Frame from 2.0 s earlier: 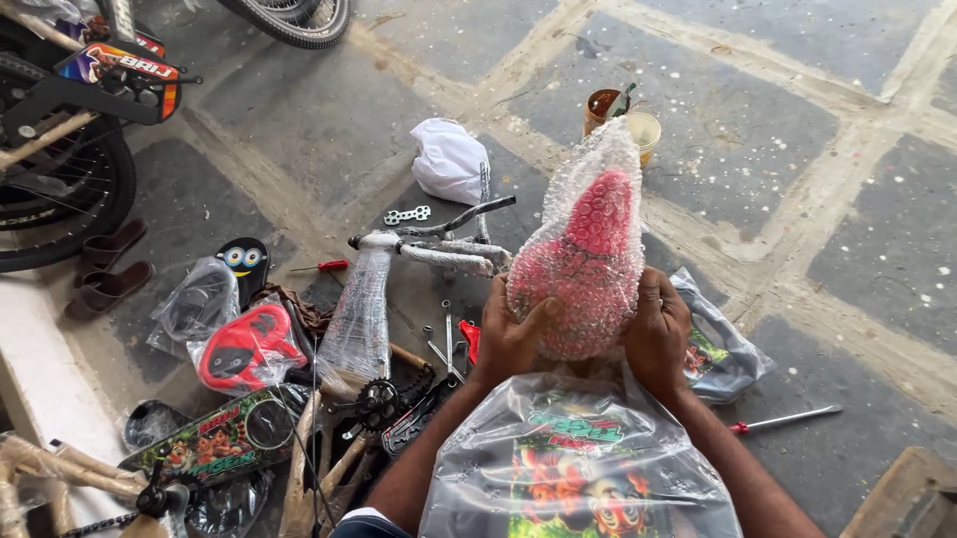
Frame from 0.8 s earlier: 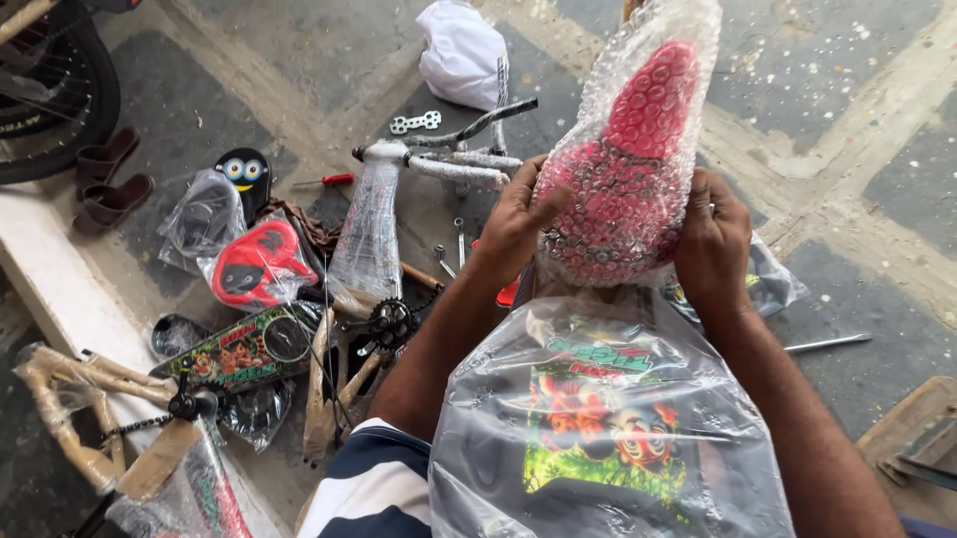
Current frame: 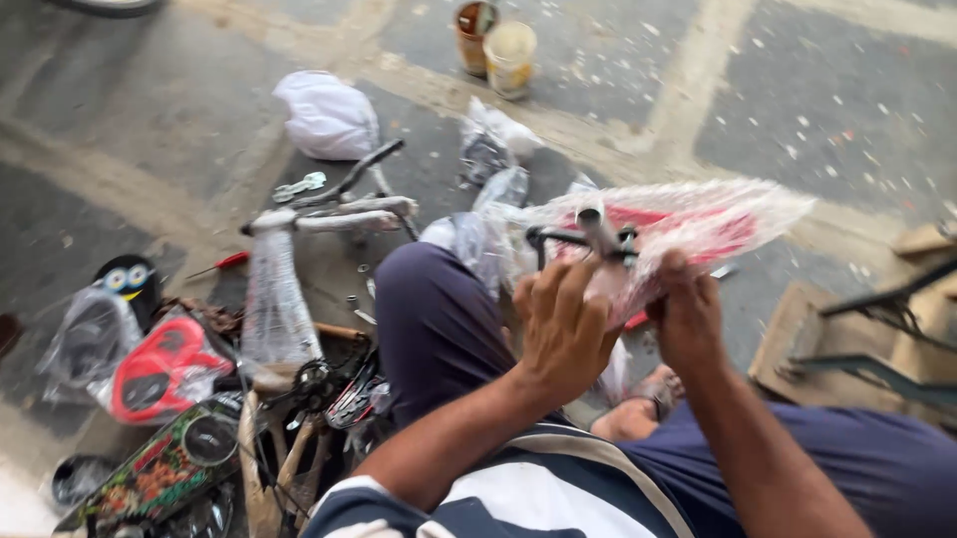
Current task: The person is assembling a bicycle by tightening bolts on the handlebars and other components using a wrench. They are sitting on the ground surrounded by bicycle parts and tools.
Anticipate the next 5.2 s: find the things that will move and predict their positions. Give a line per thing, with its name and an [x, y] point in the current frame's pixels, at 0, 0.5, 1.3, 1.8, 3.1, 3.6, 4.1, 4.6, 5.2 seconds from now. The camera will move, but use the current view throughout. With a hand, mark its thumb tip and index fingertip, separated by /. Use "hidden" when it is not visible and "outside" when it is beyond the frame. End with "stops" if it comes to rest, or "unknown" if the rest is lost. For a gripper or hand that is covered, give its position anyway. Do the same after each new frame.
red bubble-wrapped saddle with backrest: [658, 232] [633, 294] [636, 244] [617, 243] [642, 276] [636, 267] [614, 268] [653, 285] [639, 301]
silver open-ended wrench: hidden hidden [730, 237] hidden hidden hidden [752, 313] [775, 324] [689, 336]
left hand: [621, 316]/[603, 296] [633, 343]/[609, 291] [557, 204]/[585, 187] [555, 202]/[584, 193] [554, 234]/[591, 220] [547, 235]/[579, 222] [599, 277]/[581, 242] [645, 310]/[633, 280] [636, 350]/[635, 315]
right hand: [673, 262]/[640, 255] [649, 302]/[626, 322] [709, 256]/[699, 203] [683, 242]/[683, 200] [703, 283]/[664, 212] [679, 273]/[693, 215] [792, 267]/[773, 268] [804, 305]/[805, 309] [673, 331]/[692, 319]

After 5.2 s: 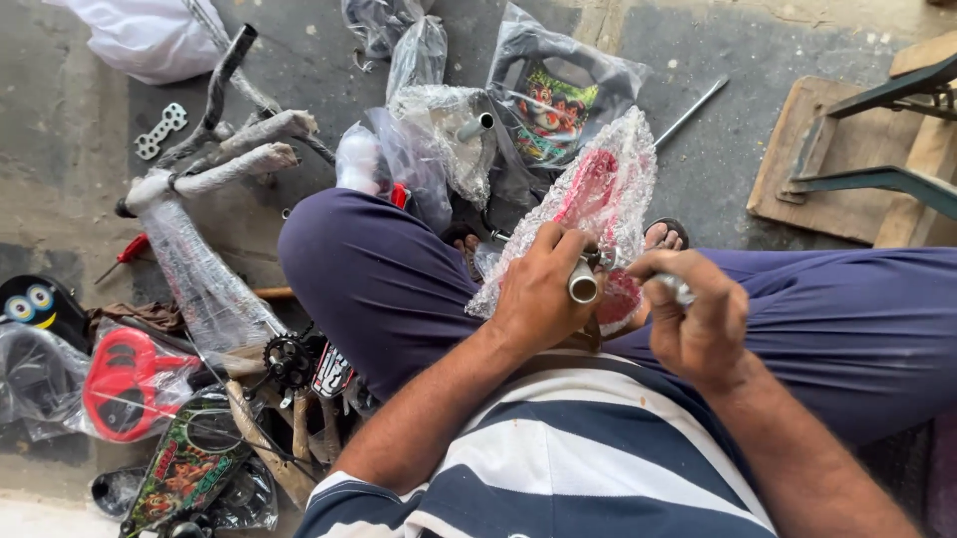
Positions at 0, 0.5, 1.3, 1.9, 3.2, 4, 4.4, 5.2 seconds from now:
silver open-ended wrench: [665, 281] [649, 258] [650, 232] [610, 306] [648, 225] [638, 230] [612, 292] [656, 239]
left hand: [604, 278]/[594, 237] [607, 275]/[592, 246] [601, 280]/[586, 249] [599, 281]/[584, 244] [604, 293]/[592, 255] [604, 299]/[591, 264] stops
right hand: [644, 275]/[666, 261] [636, 247]/[649, 235] [651, 206]/[653, 206] [588, 335]/[597, 311] [694, 178]/[668, 185] [686, 149]/[661, 164] [626, 288]/[622, 264] [718, 195]/[689, 188]

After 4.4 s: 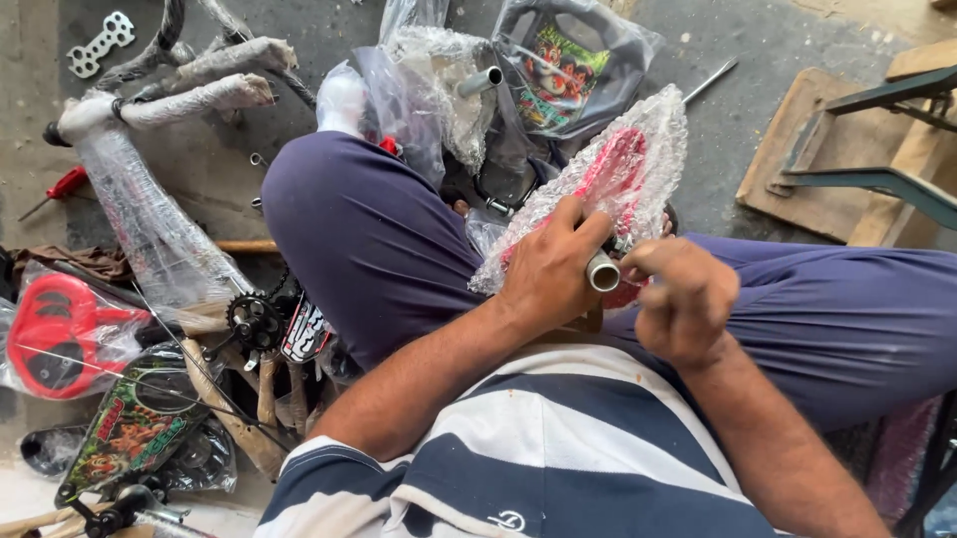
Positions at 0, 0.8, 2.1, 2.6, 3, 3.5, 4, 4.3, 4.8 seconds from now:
red bubble-wrapped saddle with backrest: [610, 187] [606, 195] [604, 199] [609, 199] [613, 195] [612, 190] [616, 195] [455, 134] [416, 40]
silver open-ended wrench: [646, 273] [681, 219] [721, 223] [677, 202] [640, 271] [686, 188] [800, 217] [774, 201] [790, 194]
left hand: [621, 272]/[603, 237] [624, 272]/[609, 240] [628, 273]/[609, 240] [623, 278]/[608, 244] [628, 279]/[605, 241] [614, 271]/[607, 236] [576, 217]/[541, 156] [340, 97]/outside [297, 13]/outside
right hand: [664, 270]/[658, 244] [757, 178]/[722, 168] [806, 195]/[758, 199] [714, 154]/[686, 174] [651, 289]/[652, 276] [724, 122]/[697, 161] [817, 185]/[793, 200] [775, 181]/[746, 188] [763, 165]/[731, 157]

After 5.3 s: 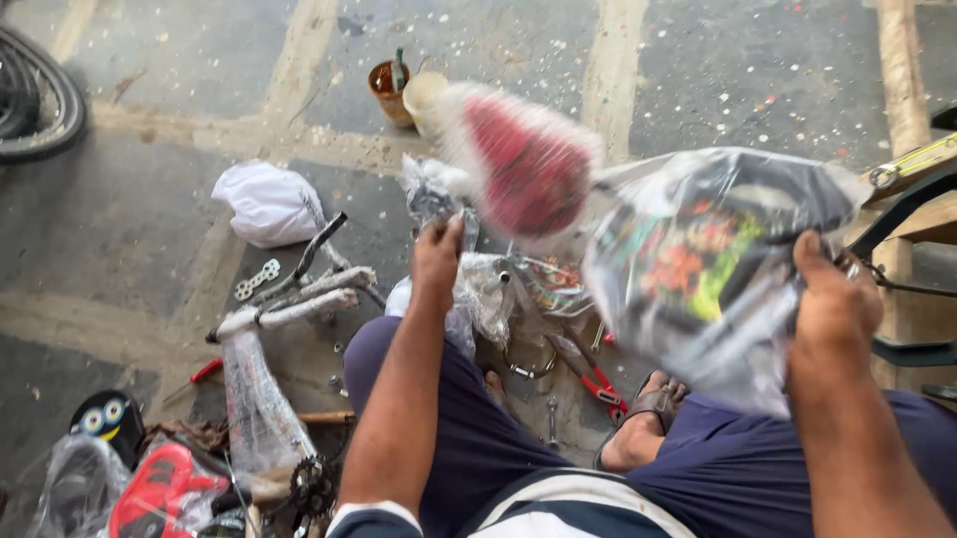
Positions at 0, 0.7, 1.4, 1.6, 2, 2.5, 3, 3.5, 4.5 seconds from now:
red bubble-wrapped saddle with backrest: [523, 172] [758, 158] [745, 156] stops
whitish bubble-wrapped saddle with metal post: [481, 296] [481, 296] [453, 272] [456, 279] [636, 257] [763, 258] [795, 243] [720, 278] [717, 340]
plastic-wrapped black backrest with cartoon print: [553, 284] [553, 284] [553, 284] [553, 284] [553, 284] [566, 243] [563, 239] [583, 284] [615, 267]
silver open-ended wrench: [849, 271] [725, 278] [647, 283] [560, 318] [735, 246] hidden hidden hidden hidden
left hand: [458, 223]/[458, 217] [481, 218]/[479, 238] [513, 281]/[509, 271] [507, 272]/[506, 273] [552, 273]/[568, 253] [558, 338]/[537, 299] [521, 316]/[519, 316] [560, 280]/[550, 224] [618, 371]/[643, 319]
right hand: [808, 240]/[804, 242] [841, 246]/[859, 258] [624, 274]/[636, 274] [552, 318]/[555, 306] [704, 250]/[688, 228] [775, 229]/[778, 221] [815, 217]/[798, 203] [718, 249]/[702, 227] [730, 274]/[703, 259]

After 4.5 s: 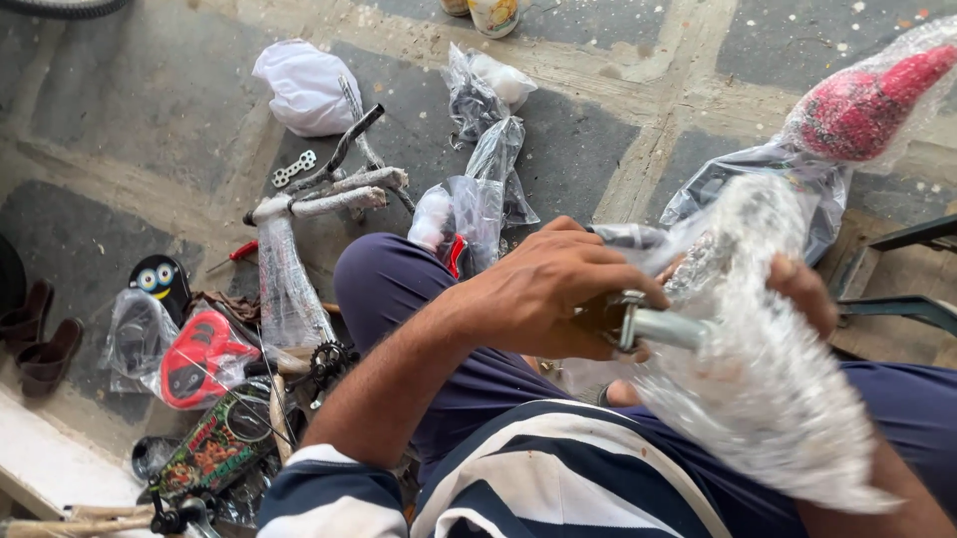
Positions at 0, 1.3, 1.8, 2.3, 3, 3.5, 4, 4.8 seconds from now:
whitish bubble-wrapped saddle with metal post: [755, 344] [736, 378] [774, 379] [786, 392] [766, 391] [764, 400] [589, 260] [585, 279]
plastic-wrapped black backrest with cartoon print: [625, 247] [585, 297] [565, 388] [569, 457] [539, 441] [546, 442] [552, 363] hidden
silver open-ended wrench: hidden hidden hidden hidden hidden hidden [777, 293] [688, 272]
left hand: [624, 364]/[664, 309] [626, 349]/[611, 341] [606, 418]/[652, 299] [656, 433]/[695, 317] [666, 389]/[687, 316] [658, 380]/[678, 306] [572, 279]/[556, 247] [574, 303]/[574, 265]
right hand: [791, 267]/[763, 244] [787, 329]/[774, 282] [805, 349]/[814, 274] [799, 390]/[832, 291] [801, 420]/[828, 309] [795, 451]/[821, 326] [762, 229]/[758, 228] [713, 251]/[705, 273]

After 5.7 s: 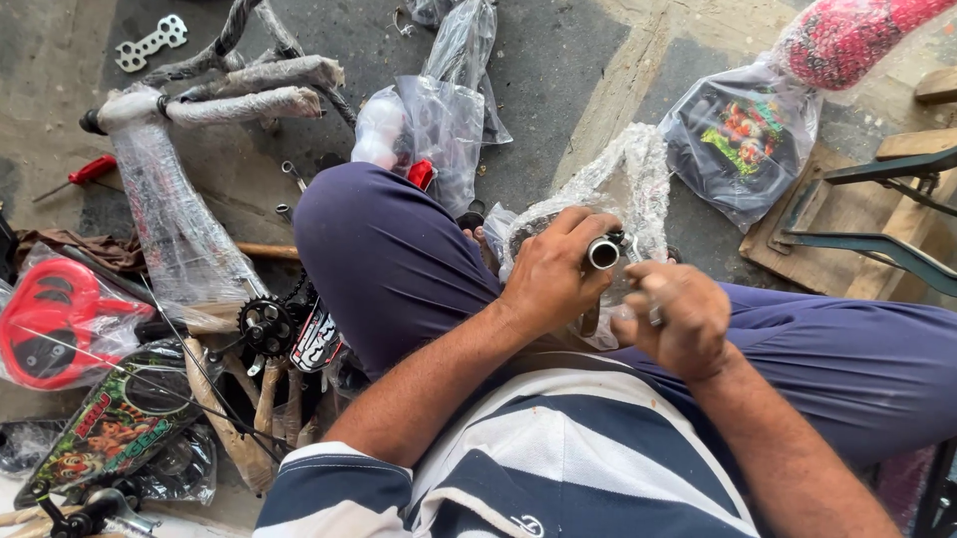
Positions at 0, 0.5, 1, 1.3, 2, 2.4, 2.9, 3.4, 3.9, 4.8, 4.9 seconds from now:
whitish bubble-wrapped saddle with metal post: [610, 202] [612, 203] [617, 204] [619, 205] [625, 208] [628, 208] [629, 212] [628, 210] [627, 211] [629, 213] [626, 219]
silver open-ended wrench: [646, 299] [720, 223] [715, 209] [694, 218] [720, 235] [717, 221] [685, 244] [680, 242] [675, 215] [678, 210] [693, 212]
left hand: [609, 269]/[615, 221] [610, 271]/[619, 226] [610, 274]/[621, 226] [613, 280]/[625, 232] [616, 277]/[624, 236] [618, 279]/[626, 239] [621, 286]/[631, 237] stops
right hand: [610, 306]/[650, 280] [755, 194]/[761, 180] [739, 182]/[749, 164] [695, 191]/[709, 162] [717, 226]/[730, 204] [729, 198]/[743, 177] [699, 225]/[727, 201] [698, 199]/[712, 178] [701, 174]/[709, 153] [701, 173]/[708, 153] [726, 170]/[732, 147]

